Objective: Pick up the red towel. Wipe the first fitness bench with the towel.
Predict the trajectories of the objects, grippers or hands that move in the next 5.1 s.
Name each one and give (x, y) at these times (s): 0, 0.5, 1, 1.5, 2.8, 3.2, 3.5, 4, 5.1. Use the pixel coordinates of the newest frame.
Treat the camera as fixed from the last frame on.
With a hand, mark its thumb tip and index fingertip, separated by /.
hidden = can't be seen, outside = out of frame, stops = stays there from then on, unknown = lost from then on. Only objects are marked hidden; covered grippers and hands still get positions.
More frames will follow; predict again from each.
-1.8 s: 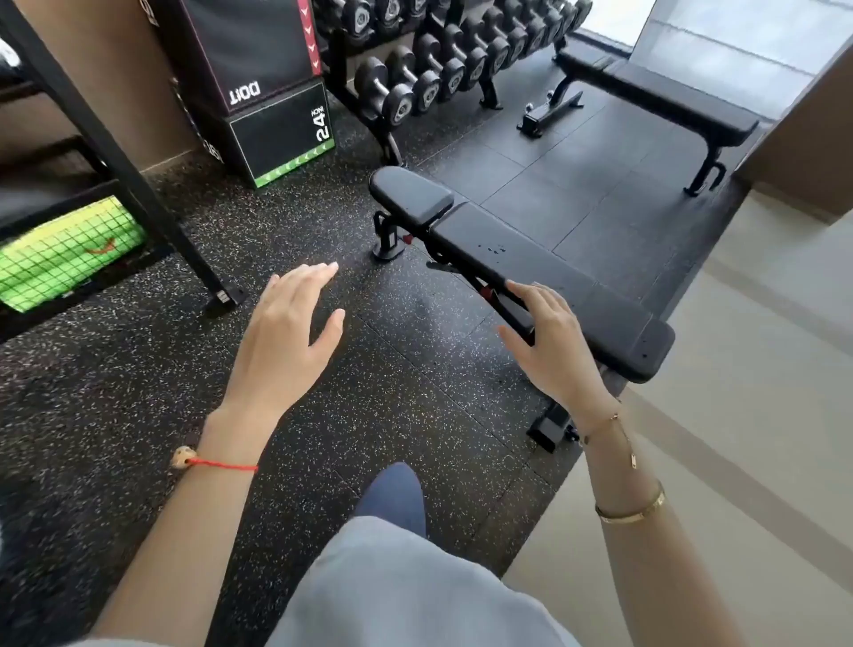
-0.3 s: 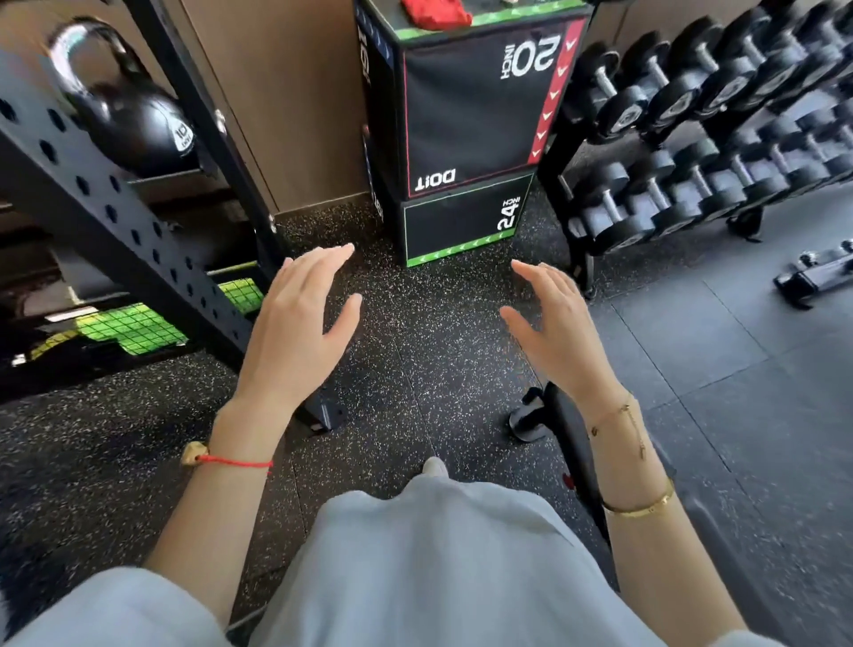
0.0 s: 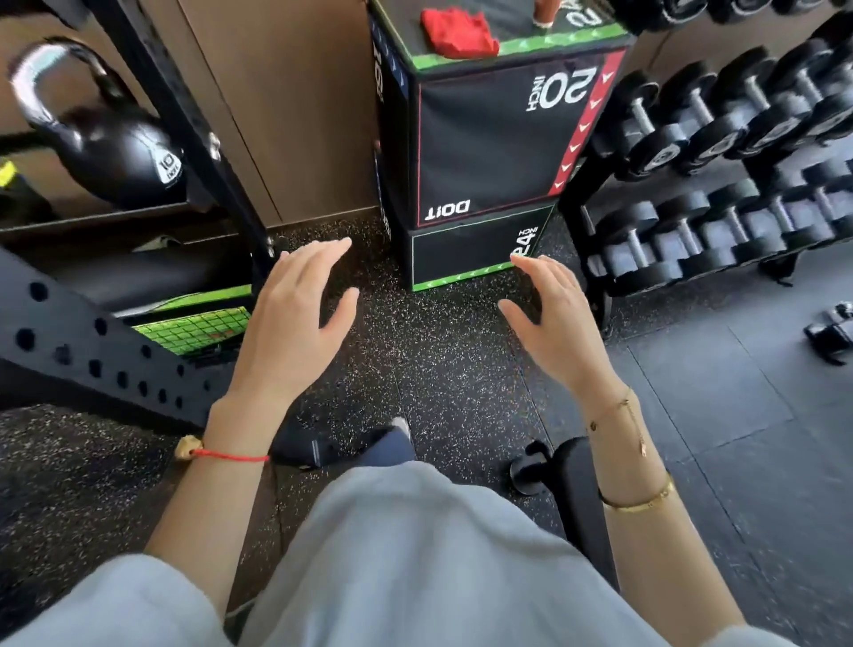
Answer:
red towel: (458, 33) (458, 33) (458, 33) (458, 33) (457, 32) (452, 35) (456, 19) outside (561, 172)
left hand: (349, 287)/(344, 241) (376, 91)/(375, 60) (398, 5)/outside outside (412, 28)/(406, 15) (411, 43)/(406, 33) (411, 36)/(407, 29) outside (550, 100)/(571, 99)
right hand: (505, 300)/(516, 255) (478, 119)/(485, 89) (479, 38)/(486, 16) outside (457, 32)/(477, 24) (457, 38)/(468, 35) (459, 21)/(468, 19) outside (567, 173)/(585, 183)

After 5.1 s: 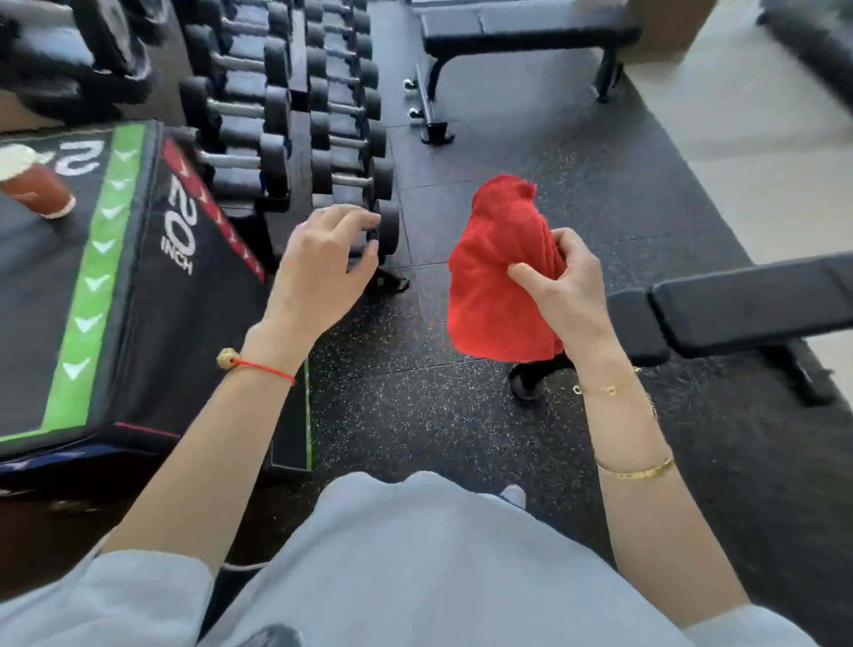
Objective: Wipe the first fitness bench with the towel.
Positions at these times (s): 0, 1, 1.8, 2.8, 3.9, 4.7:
red towel: (501, 272) (747, 257) (763, 243) (626, 318) (615, 315) (621, 329)
left hand: (369, 245)/(371, 221) (658, 209)/(653, 195) (706, 189)/(692, 175) (587, 321)/(584, 310) (574, 330)/(569, 319) (569, 331)/(566, 321)
right hand: (509, 267)/(526, 253) (764, 249)/(776, 243) (773, 240)/(782, 229) (626, 315)/(630, 305) (595, 317)/(592, 297) (607, 332)/(600, 315)

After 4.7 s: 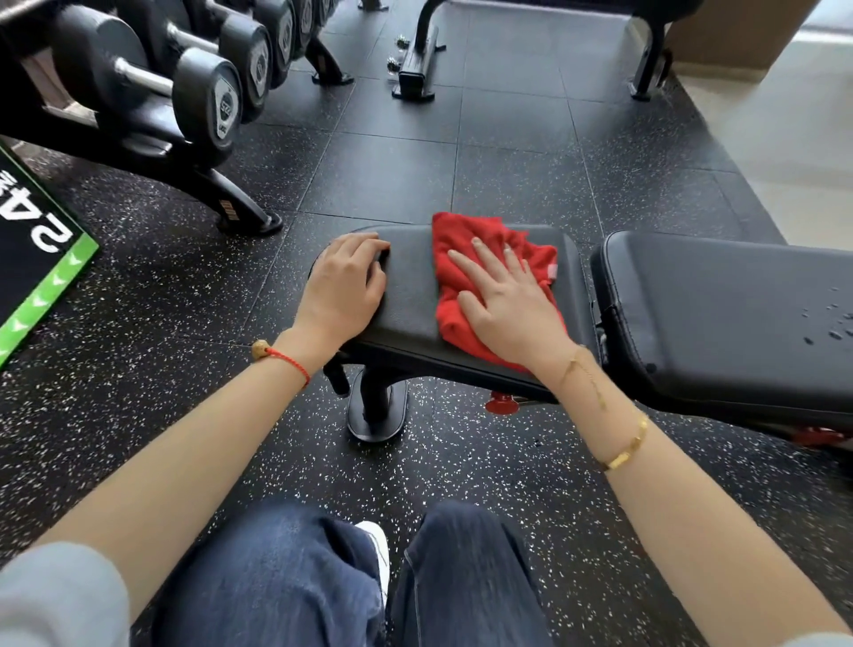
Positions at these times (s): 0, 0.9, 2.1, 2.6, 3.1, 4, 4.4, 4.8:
red towel: (494, 287) (516, 285) (407, 283) (490, 301) (510, 274) (534, 300) (503, 291) (518, 262)
left hand: (374, 265)/(380, 247) (372, 268)/(380, 249) (336, 306)/(335, 290) (390, 277)/(388, 260) (393, 278)/(396, 259) (391, 280)/(396, 258) (390, 281)/(396, 258) (386, 279)/(390, 255)
right hand: (464, 290)/(456, 247) (475, 289)/(471, 245) (379, 292)/(358, 251) (459, 308)/(445, 263) (472, 271)/(466, 232) (514, 300)/(501, 258) (468, 296)/(456, 254) (487, 247)/(481, 215)

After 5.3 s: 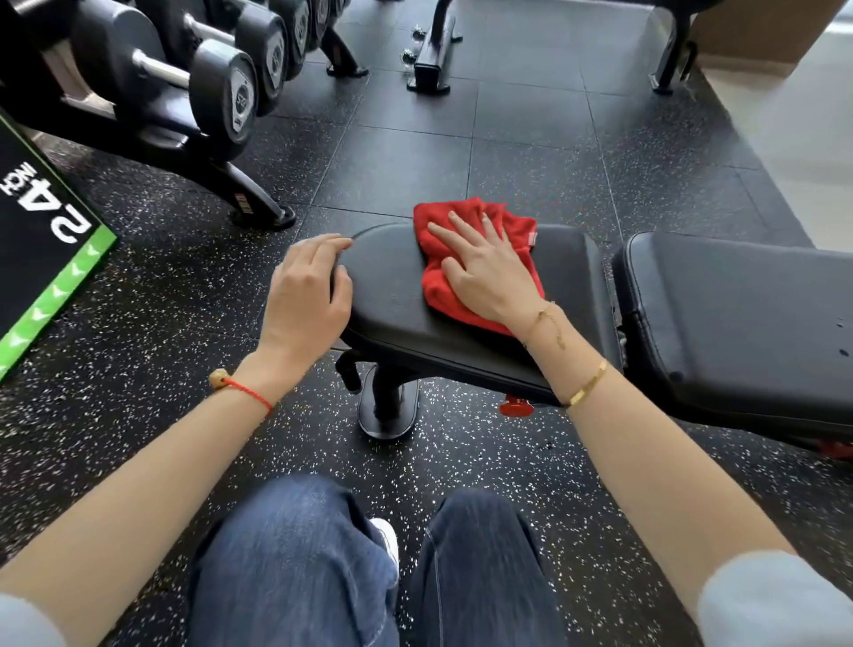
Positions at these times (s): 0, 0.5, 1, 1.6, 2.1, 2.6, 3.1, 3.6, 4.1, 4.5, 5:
red towel: (477, 261) (481, 293) (535, 315) (554, 308) (533, 301) (544, 270) (535, 266) (522, 288) (433, 289) (529, 299) (611, 315)
left hand: (337, 270)/(344, 243) (352, 273)/(358, 245) (438, 278)/(439, 249) (442, 285)/(447, 257) (441, 285)/(447, 258) (434, 286)/(438, 263) (390, 283)/(393, 260) (373, 286)/(378, 272) (373, 270)/(375, 237) (436, 284)/(440, 253) (486, 287)/(491, 254)
right hand: (446, 258)/(432, 221) (453, 299)/(437, 256) (502, 319)/(489, 275) (526, 308)/(514, 267) (497, 306)/(487, 265) (507, 261)/(503, 226) (499, 254)/(495, 221) (492, 284)/(479, 246) (392, 301)/(378, 259) (488, 296)/(479, 258) (606, 308)/(592, 265)

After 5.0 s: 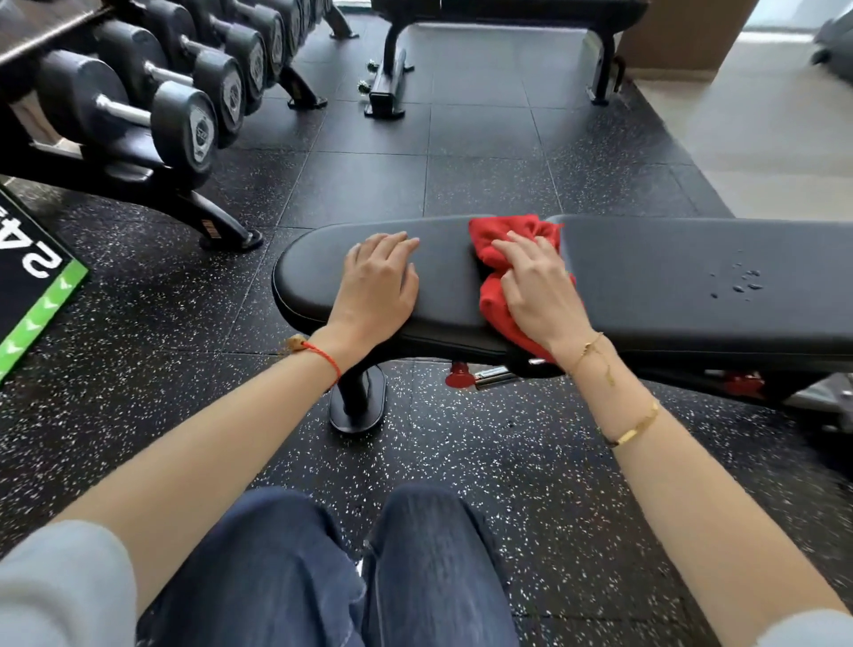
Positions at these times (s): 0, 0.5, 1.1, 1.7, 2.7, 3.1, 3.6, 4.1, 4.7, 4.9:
red towel: (517, 280) (592, 294) (603, 274) (617, 269) (664, 259) (675, 291) (629, 294) (612, 261) (697, 269) (751, 297)
left hand: (407, 265)/(412, 238) (508, 261)/(514, 234) (526, 274)/(527, 250) (516, 274)/(519, 253) (524, 277)/(514, 260) (529, 279)/(519, 264) (531, 280)/(518, 266) (530, 280)/(516, 266) (624, 274)/(614, 254) (633, 279)/(622, 263)
right hand: (511, 273)/(498, 240) (570, 292)/(566, 259) (572, 268)/(571, 235) (591, 271)/(576, 238) (637, 261)/(621, 230) (654, 297)/(631, 263) (606, 305)/(580, 271) (586, 267)/(564, 236) (669, 272)/(650, 238) (728, 300)/(705, 266)

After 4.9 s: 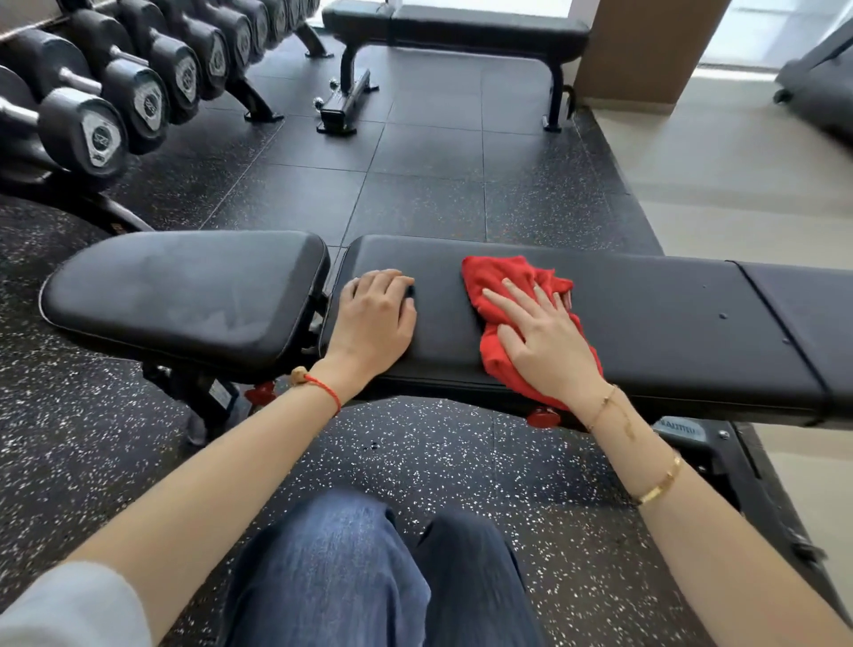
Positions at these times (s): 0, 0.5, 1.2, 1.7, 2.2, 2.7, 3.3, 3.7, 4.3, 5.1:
red towel: (526, 324) (516, 332) (544, 334) (505, 312) (523, 289) (586, 296) (577, 308) (510, 317) (525, 303) (522, 318)
right hand: (504, 326)/(487, 290) (492, 333)/(474, 295) (527, 333)/(508, 296) (478, 314)/(461, 278) (492, 288)/(481, 255) (557, 290)/(552, 260) (550, 301)/(539, 268) (486, 319)/(469, 283) (496, 304)/(483, 269) (496, 320)/(480, 283)

